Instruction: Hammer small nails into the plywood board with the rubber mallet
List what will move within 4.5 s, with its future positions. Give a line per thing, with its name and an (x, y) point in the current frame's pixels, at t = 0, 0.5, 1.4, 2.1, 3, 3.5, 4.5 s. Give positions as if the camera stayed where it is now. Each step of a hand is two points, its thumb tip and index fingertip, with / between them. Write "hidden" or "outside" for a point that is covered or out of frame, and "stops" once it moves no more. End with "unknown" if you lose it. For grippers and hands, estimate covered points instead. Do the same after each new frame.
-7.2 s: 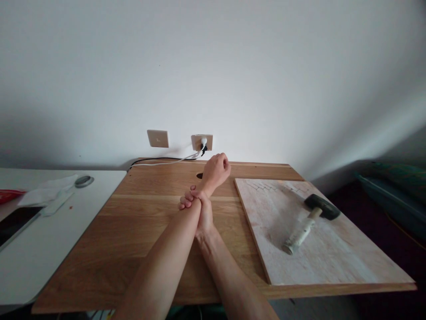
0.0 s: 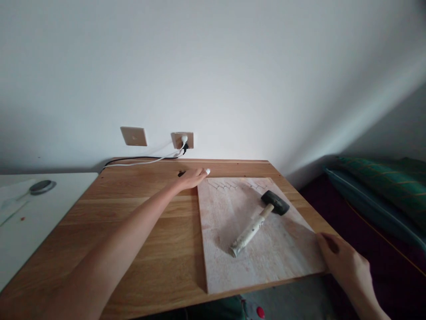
pale plywood board: (253, 223) (205, 234) (183, 238) stops
black rubber mallet with white handle: (262, 219) (262, 219) (195, 235) (225, 243) stops
left hand: (210, 171)/(204, 178) (170, 179)/(168, 182) (164, 199)/(168, 196) (155, 196)/(161, 197) (156, 196)/(159, 198) (156, 197)/(157, 199) (164, 193)/(169, 192)

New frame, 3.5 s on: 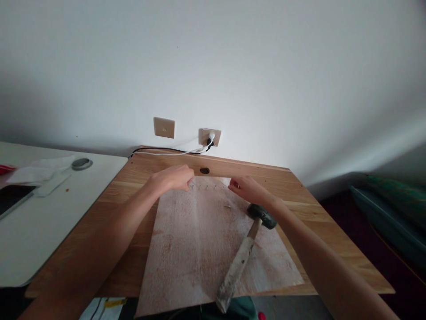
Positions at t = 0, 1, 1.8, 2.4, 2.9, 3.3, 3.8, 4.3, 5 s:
left hand: (183, 187)/(184, 189) (190, 185)/(195, 185) (195, 183)/(190, 186) (210, 200)/(203, 200) (198, 186)/(202, 191) (198, 186)/(201, 189) (198, 186)/(201, 188) (206, 192)/(208, 194) (170, 203)/(172, 196)
right hand: (229, 186)/(231, 190) (227, 186)/(227, 188) (221, 186)/(222, 185) (219, 194)/(217, 192) (216, 186)/(216, 189) (212, 191)/(214, 193) (204, 187)/(205, 187) (214, 202)/(209, 205) (281, 258)/(278, 243)

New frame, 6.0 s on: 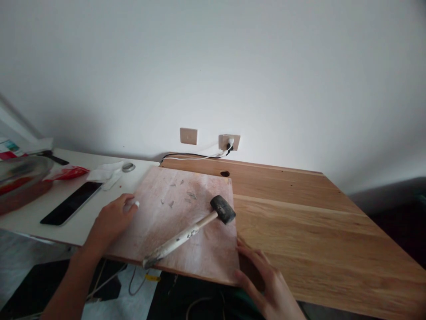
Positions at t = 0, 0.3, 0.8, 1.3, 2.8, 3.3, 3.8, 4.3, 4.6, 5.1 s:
pale plywood board: (180, 214) (179, 214) (177, 214) (179, 215) (230, 231) stops
black rubber mallet with white handle: (198, 227) (198, 227) (198, 227) (198, 227) (303, 255) (371, 203) (309, 215) (294, 223) (294, 222) (293, 206)
left hand: (134, 203)/(134, 200) (126, 206)/(124, 203) (124, 205)/(123, 203) (130, 204)/(128, 205) (224, 224)/(232, 218) (223, 226)/(227, 228) (235, 213)/(240, 217) (234, 199)/(238, 202) (231, 195)/(244, 198) (232, 195)/(236, 201)
right hand: (238, 270)/(233, 248) (236, 262)/(230, 246) (234, 261)/(228, 245) (240, 255)/(232, 240) (306, 248)/(296, 242) (353, 239)/(335, 228) (311, 236)/(314, 245) (303, 242)/(304, 248) (295, 233)/(290, 227) (279, 205)/(287, 210)

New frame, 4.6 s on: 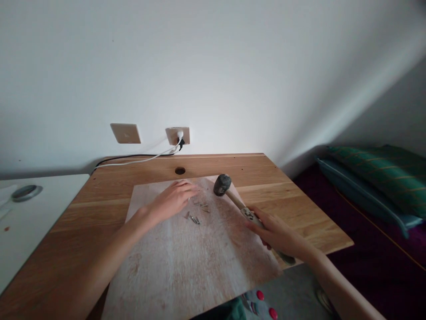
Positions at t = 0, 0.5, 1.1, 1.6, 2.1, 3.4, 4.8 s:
black rubber mallet with white handle: (244, 209) (242, 194) (255, 193) (251, 199) (255, 194) (248, 200) (249, 198)
small metal nail: hidden hidden (208, 185) (219, 184) stops
left hand: (186, 197)/(200, 196) (187, 196)/(192, 202) (204, 188)/(210, 187) (214, 186)/(219, 186) (214, 188)/(220, 188) (214, 189)/(221, 179) (215, 189)/(222, 179)
right hand: (245, 220)/(242, 213) (230, 196)/(237, 199) (249, 194)/(244, 192) (244, 197)/(244, 203) (244, 191)/(250, 200) (236, 199)/(241, 203) (238, 196)/(239, 198)

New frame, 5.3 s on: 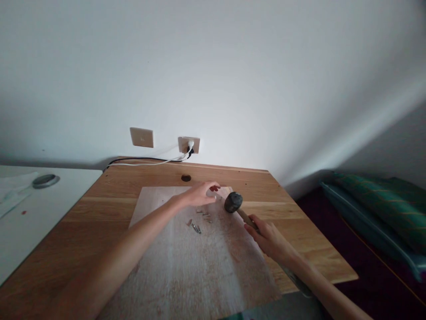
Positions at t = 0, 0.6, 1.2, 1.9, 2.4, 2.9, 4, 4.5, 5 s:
black rubber mallet with white handle: (254, 227) (255, 230) (254, 229) (253, 224) (238, 209) (246, 219) (245, 227) (235, 211) (226, 209)
left hand: (212, 199)/(220, 191) (208, 199)/(216, 201) (209, 197)/(214, 198) (208, 198)/(215, 197) (207, 199)/(216, 186) (207, 203)/(212, 200) (199, 198)/(203, 198) (198, 198)/(206, 190) (197, 198)/(205, 187)
right hand: (246, 224)/(246, 228) (247, 225)/(246, 230) (247, 225)/(246, 230) (244, 220)/(243, 224) (232, 208)/(234, 215) (237, 216)/(235, 218) (238, 224)/(235, 224) (228, 212)/(227, 216) (220, 208)/(221, 214)

